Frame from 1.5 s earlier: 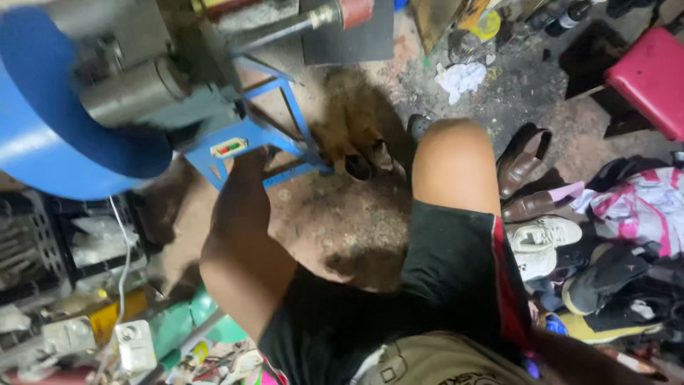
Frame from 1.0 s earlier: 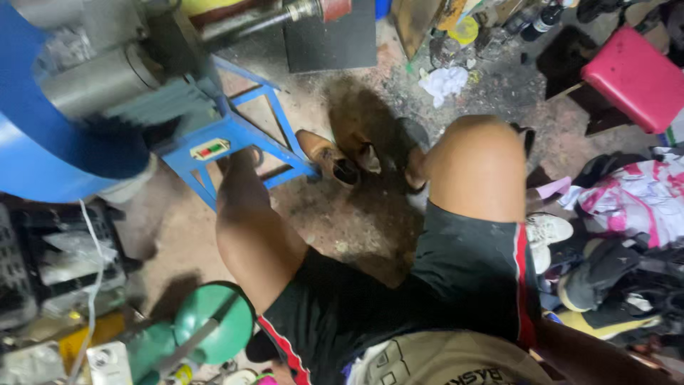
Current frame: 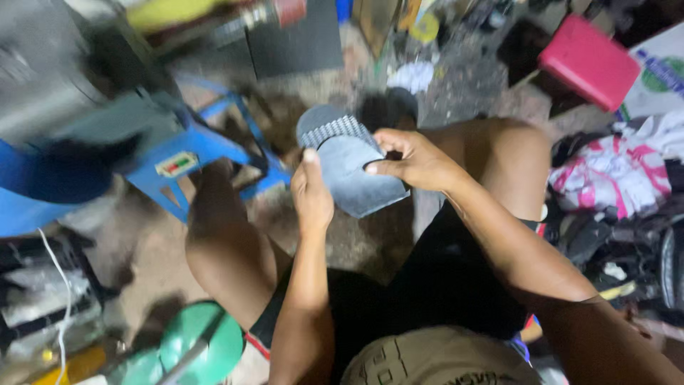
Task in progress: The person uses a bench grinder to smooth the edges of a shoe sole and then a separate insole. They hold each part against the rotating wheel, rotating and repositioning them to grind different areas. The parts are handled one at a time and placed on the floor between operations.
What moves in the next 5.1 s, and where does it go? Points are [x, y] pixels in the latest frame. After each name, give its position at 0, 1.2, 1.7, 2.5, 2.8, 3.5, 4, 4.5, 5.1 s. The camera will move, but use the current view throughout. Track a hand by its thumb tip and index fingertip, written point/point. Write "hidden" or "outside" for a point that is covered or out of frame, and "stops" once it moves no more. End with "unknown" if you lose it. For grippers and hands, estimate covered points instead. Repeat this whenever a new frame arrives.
brown leather shoe with dark sole: hidden [335, 128] [359, 106] [355, 128] [346, 132] [321, 137] [336, 142] [339, 126] [330, 63]
black rubber half-sole piece: [351, 163] [352, 234] stops
left hand: [310, 153]/[323, 171] [388, 188]/[369, 185] [337, 146]/[340, 146] [310, 98]/[319, 85] [291, 111]/[312, 98] [199, 159]/[204, 152] [192, 154]/[201, 145] [265, 101]/[281, 96] [280, 41]/[293, 33]
right hand: [367, 174]/[365, 159] [363, 165]/[362, 162] [401, 108]/[396, 111] [410, 150]/[396, 112] [356, 173]/[351, 120] [337, 159]/[327, 127] [347, 161]/[339, 126] [341, 123]/[336, 105] [327, 52]/[323, 32]

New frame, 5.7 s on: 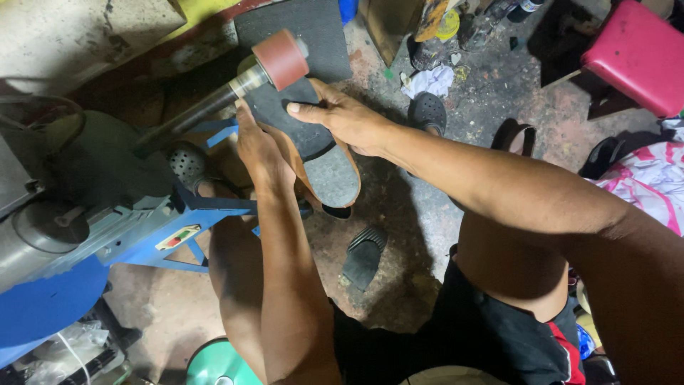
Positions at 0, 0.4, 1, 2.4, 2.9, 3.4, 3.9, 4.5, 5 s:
brown leather shoe with dark sole: [305, 139] [305, 142] [303, 140] [311, 152] [303, 139] [310, 151] [305, 150] [310, 147] [310, 142]
left hand: [238, 106]/[258, 93] [246, 116]/[264, 96] [243, 111]/[264, 98] [258, 129]/[274, 106] [240, 113]/[259, 98] [257, 128]/[264, 103] [248, 120]/[260, 96] [259, 118]/[265, 94] [254, 117]/[271, 97]
right hand: [293, 113]/[297, 82] [300, 129]/[298, 91] [285, 121]/[285, 87] [299, 134]/[306, 98] [282, 111]/[287, 80] [304, 143]/[297, 102] [286, 120]/[298, 82] [294, 128]/[287, 90] [292, 122]/[300, 80]

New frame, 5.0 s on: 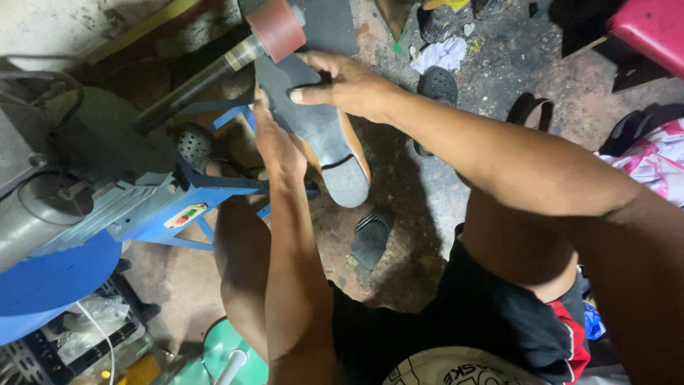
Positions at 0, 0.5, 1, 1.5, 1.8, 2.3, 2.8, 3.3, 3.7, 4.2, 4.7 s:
brown leather shoe with dark sole: [315, 123] [311, 116] [319, 123] [321, 122] [329, 121] [330, 105] [331, 89] [336, 92] [343, 102] [336, 97] [345, 97]
left hand: [257, 98]/[273, 76] [253, 93]/[268, 73] [273, 102]/[276, 73] [277, 99]/[278, 69] [281, 94]/[286, 73] [273, 87]/[296, 74] [266, 59]/[290, 54] [275, 61]/[294, 54] [282, 79]/[293, 61] [274, 65]/[295, 52] [282, 66]/[296, 55]
right hand: [295, 102]/[303, 57] [292, 95]/[298, 46] [313, 119]/[293, 71] [318, 114]/[300, 70] [330, 87]/[324, 84] [332, 52]/[325, 57] [331, 24]/[318, 31] [341, 29]/[331, 41] [345, 44]/[337, 39] [336, 37]/[326, 40] [340, 36]/[336, 35]

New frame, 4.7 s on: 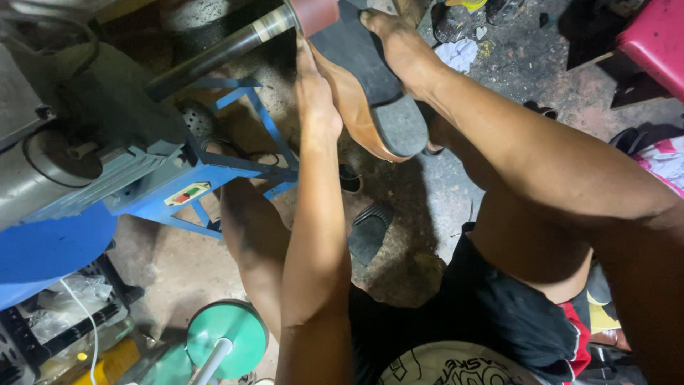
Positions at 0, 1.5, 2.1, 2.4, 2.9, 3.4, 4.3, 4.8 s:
brown leather shoe with dark sole: [361, 83] [356, 87] [353, 93] [355, 88] [349, 98] [348, 94] [320, 83] [314, 64]
left hand: [300, 43]/[314, 35] [301, 56]/[324, 38] [313, 57]/[316, 35] [312, 54]/[321, 34] [315, 73]/[319, 46] [308, 64]/[320, 41] [277, 59]/[289, 34] [260, 35]/[279, 19]
right hand: [366, 17]/[361, 17] [368, 37]/[368, 29] [361, 52]/[368, 39] [361, 45]/[365, 30] [359, 71]/[350, 75] [357, 60]/[350, 61] [332, 88]/[321, 58] [323, 51]/[312, 27]

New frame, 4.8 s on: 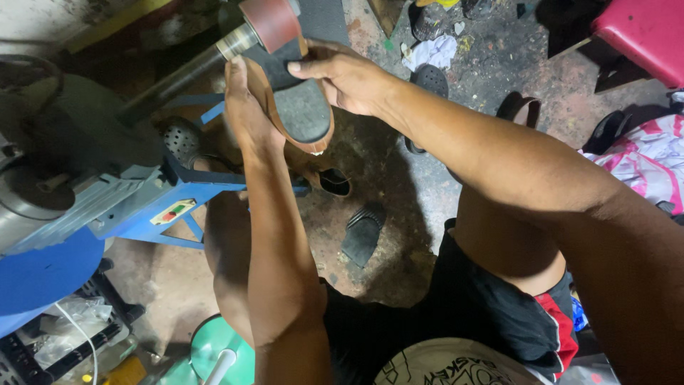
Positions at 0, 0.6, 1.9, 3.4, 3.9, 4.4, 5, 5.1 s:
brown leather shoe with dark sole: [286, 83] [290, 94] [287, 92] [292, 107] [304, 97] [297, 83] [300, 83] [303, 86]
left hand: [230, 62]/[248, 43] [242, 81]/[247, 49] [233, 79]/[261, 62] [245, 96]/[270, 72] [265, 90]/[282, 67] [251, 67]/[275, 54] [249, 65]/[266, 46] [250, 69]/[269, 49]
right hand: [292, 71]/[282, 48] [298, 96]/[284, 51] [296, 83]/[283, 47] [309, 108]/[296, 76] [325, 99]/[322, 66] [306, 65]/[300, 53] [313, 68]/[304, 47] [313, 71]/[301, 51]

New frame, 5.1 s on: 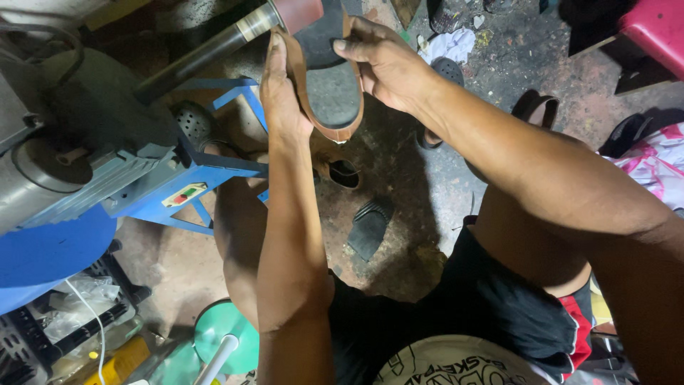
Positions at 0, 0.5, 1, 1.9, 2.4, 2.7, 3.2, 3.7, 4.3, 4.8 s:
brown leather shoe with dark sole: [323, 64] [337, 78] [319, 66] [353, 78] [326, 77] [325, 80] [332, 91] [334, 91] [332, 88] [319, 72]
left hand: [270, 42]/[289, 24] [294, 58]/[299, 33] [267, 44]/[288, 26] [318, 72]/[313, 43] [278, 60]/[289, 38] [283, 70]/[279, 44] [298, 94]/[305, 74] [299, 93]/[304, 72] [326, 100]/[307, 65] [279, 62]/[290, 36]
right hand: [337, 47]/[325, 26] [357, 70]/[347, 45] [328, 48]/[320, 32] [370, 79]/[358, 53] [348, 75]/[346, 57] [353, 86]/[335, 57] [365, 116]/[335, 77] [369, 112]/[342, 69] [360, 99]/[343, 74] [341, 60]/[330, 29]

